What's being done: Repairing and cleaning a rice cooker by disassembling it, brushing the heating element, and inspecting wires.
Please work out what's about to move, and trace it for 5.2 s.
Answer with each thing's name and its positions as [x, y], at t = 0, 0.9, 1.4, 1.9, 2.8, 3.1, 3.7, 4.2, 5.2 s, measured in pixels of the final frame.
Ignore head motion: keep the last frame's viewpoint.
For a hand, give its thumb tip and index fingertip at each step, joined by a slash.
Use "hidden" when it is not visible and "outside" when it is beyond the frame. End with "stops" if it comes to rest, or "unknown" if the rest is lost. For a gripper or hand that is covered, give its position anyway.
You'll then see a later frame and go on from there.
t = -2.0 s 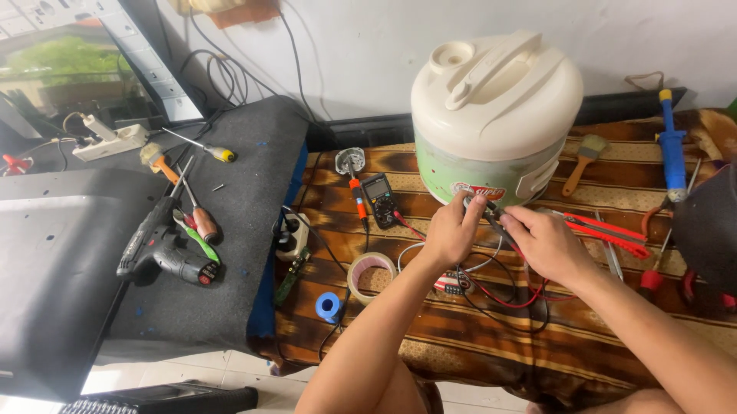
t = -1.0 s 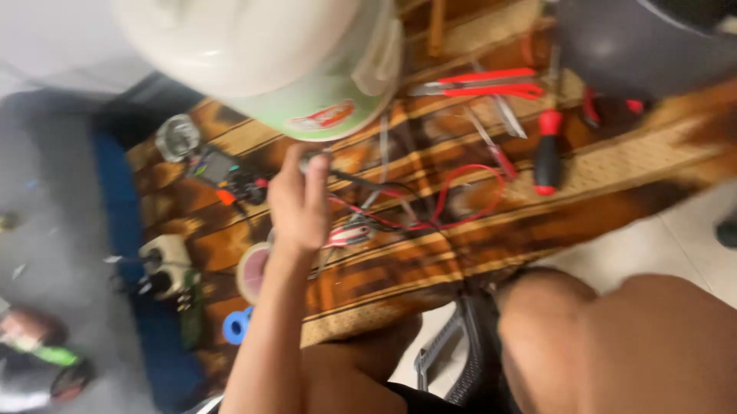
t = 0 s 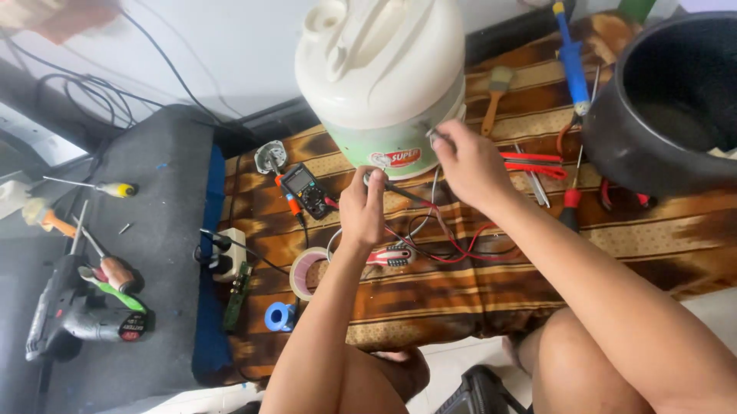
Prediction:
multimeter probe with black lead: [438, 138] [449, 128] [416, 163] [411, 175] [416, 176] [410, 187] [414, 153] [407, 178] [414, 191]
power plug with grey cord: [371, 178] [374, 173] [370, 173] [372, 177] [380, 176] [386, 180] [384, 175] [377, 173] [371, 183]
right hand: [432, 145]/[433, 135] [447, 133]/[448, 119] [418, 174]/[406, 159] [416, 183]/[405, 171] [417, 183]/[405, 170] [402, 197]/[394, 194] [415, 168]/[404, 166] [412, 185]/[395, 171] [426, 140]/[400, 164]

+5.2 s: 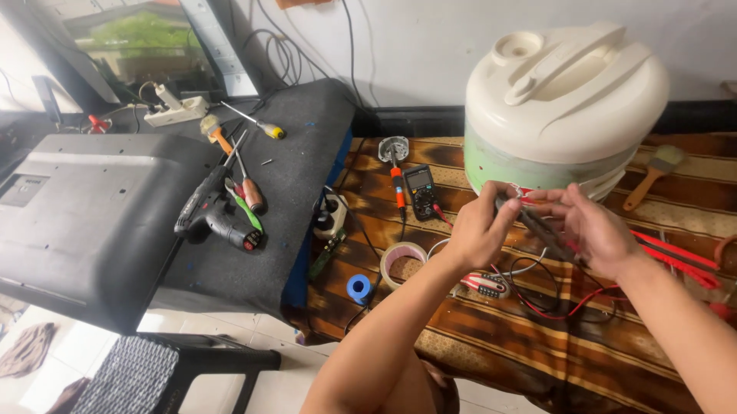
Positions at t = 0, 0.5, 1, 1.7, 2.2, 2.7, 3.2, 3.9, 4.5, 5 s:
multimeter probe with red lead: [541, 233] [441, 263] [443, 267] [444, 270] [483, 246] [507, 252] [511, 257] [510, 259] [505, 260] [505, 231]
multimeter probe with black lead: [546, 227] [448, 257] [448, 261] [449, 264] [488, 238] hidden hidden hidden hidden [509, 256]
power plug with grey cord: [504, 204] [408, 244] [405, 244] [409, 244] [440, 228] [470, 239] [473, 238] [464, 240] [470, 243] [470, 244]
left hand: [514, 202]/[510, 198] [415, 239]/[418, 237] [408, 238]/[414, 243] [410, 236]/[416, 244] [441, 214]/[449, 225] [465, 225]/[471, 225] [471, 224]/[473, 221] [461, 225]/[466, 219] [466, 226]/[476, 226] [463, 229]/[476, 225]
right hand: [572, 185]/[529, 198] [415, 199]/[418, 188] [418, 197]/[414, 194] [414, 197]/[424, 197] [450, 198]/[450, 194] [502, 240]/[488, 237] [507, 244]/[490, 246] [504, 245]/[485, 238] [502, 252]/[482, 255] [512, 234]/[495, 232]

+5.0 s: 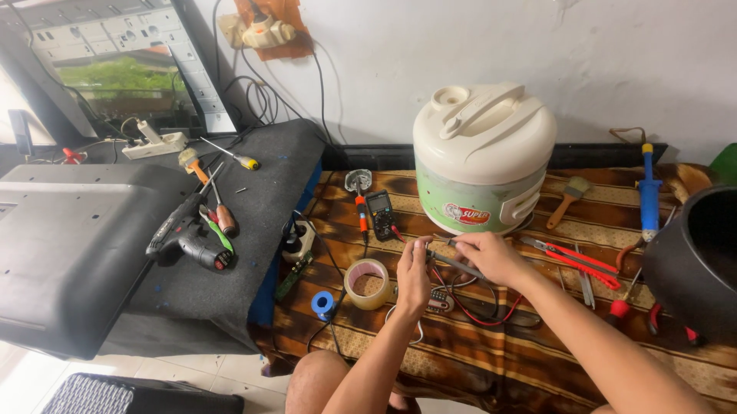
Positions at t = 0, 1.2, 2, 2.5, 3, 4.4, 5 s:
black inner cooking pot: [694, 259] [694, 259] [694, 259] outside outside [721, 181] [642, 214]
multimeter probe with red lead: [454, 244] [449, 257] [583, 179] [700, 231] outside outside [656, 221]
multimeter probe with black lead: [458, 266] [456, 270] [442, 247] [437, 238] [432, 239] [442, 262] [447, 267]
power plug with grey cord: [426, 256] [424, 255] [419, 246] [406, 240] [401, 241] [428, 257] [434, 257]
left hand: [419, 243]/[431, 241] [421, 243]/[427, 237] [407, 237]/[420, 227] [390, 237]/[399, 226] [386, 238]/[395, 224] [421, 242]/[433, 240] [432, 248]/[440, 249]
right hand: [459, 246]/[445, 245] [449, 256]/[435, 255] [578, 188]/[582, 176] [665, 225]/[686, 225] outside outside [618, 227]/[617, 220]

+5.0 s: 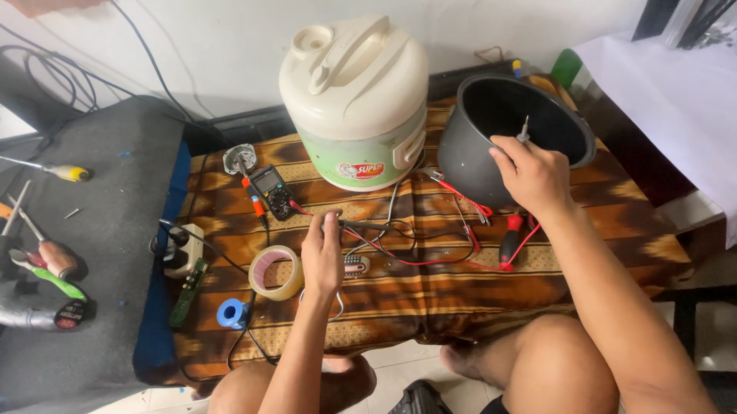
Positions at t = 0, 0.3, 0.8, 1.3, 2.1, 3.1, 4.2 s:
black inner cooking pot: [514, 140] [519, 147] [514, 159] [389, 245] [382, 260] [384, 259] [390, 252]
round cream steam vent cap: [629, 190] [629, 190] [629, 190] [629, 190] [463, 167] [468, 166] [464, 172]
multimeter probe with red lead: [524, 136] [489, 163] [487, 169] [455, 239] hidden hidden hidden
multimeter probe with black lead: [351, 231] [370, 243] hidden hidden hidden hidden hidden
power plug with grey cord: [334, 225] [349, 235] [332, 246] hidden hidden hidden hidden
left hand: [330, 216]/[340, 213] [360, 228]/[359, 223] [380, 210]/[367, 191] [329, 260]/[318, 214] [318, 260]/[315, 218] [319, 259]/[315, 218] [326, 223]/[314, 207]
right hand: [496, 149]/[493, 142] [475, 196]/[468, 174] [479, 192]/[456, 173] [430, 255]/[400, 245] [466, 188]/[452, 187] [477, 153]/[475, 151] [476, 167]/[471, 163]

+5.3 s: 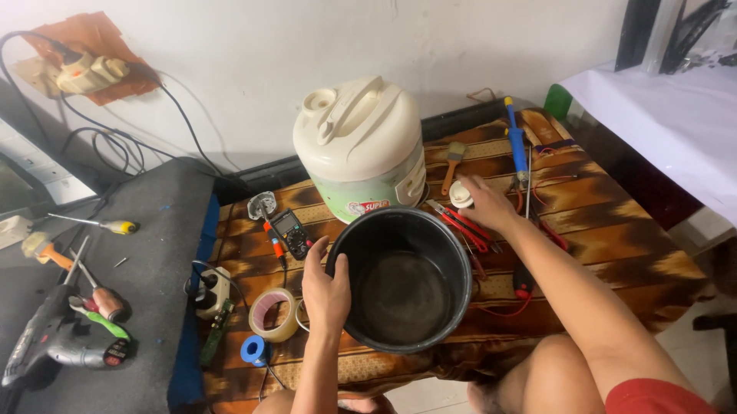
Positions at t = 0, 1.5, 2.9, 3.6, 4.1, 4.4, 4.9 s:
round cream steam vent cap: [462, 194] [335, 209] [332, 198] [335, 200] [342, 205] [340, 197] [338, 200]
paintbrush with orange handle: [451, 166] [460, 164] [400, 210] [394, 210] [388, 183] [398, 181] [388, 191]
left hand: [341, 256]/[325, 238] [303, 191]/[329, 190] [305, 183]/[321, 179] [306, 187]/[318, 180] [319, 188]/[321, 184] [356, 200]/[302, 173] [366, 207]/[300, 175]
right hand: [458, 212]/[459, 182] [454, 187]/[454, 186] [401, 201]/[403, 207] [407, 203]/[405, 208] [416, 183]/[407, 181] [418, 182]/[414, 179] [413, 193]/[404, 189]

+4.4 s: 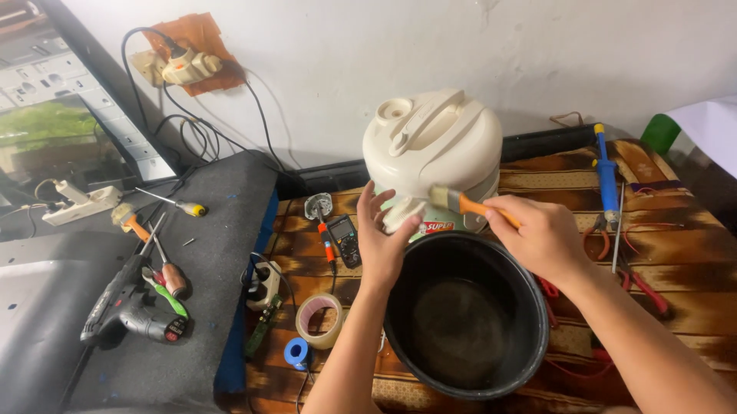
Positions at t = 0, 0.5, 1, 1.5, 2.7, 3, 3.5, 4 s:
round cream steam vent cap: [403, 214] [403, 217] [407, 219] [395, 222] [384, 100] stops
paintbrush with orange handle: [470, 206] [459, 216] [511, 193] [517, 227] [443, 225] stops
left hand: [421, 220]/[367, 184] [430, 229]/[369, 188] [431, 232]/[386, 192] [418, 223]/[376, 193] [397, 240]/[363, 197] [393, 245]/[362, 200] [404, 250]/[377, 204] [409, 255]/[384, 205]
right hand: [492, 210]/[487, 206] [487, 222]/[478, 217] [542, 199]/[537, 196] [534, 226]/[537, 212] [373, 103]/[384, 83] [384, 108]/[383, 87] [388, 113]/[385, 89] [367, 106]/[396, 99]

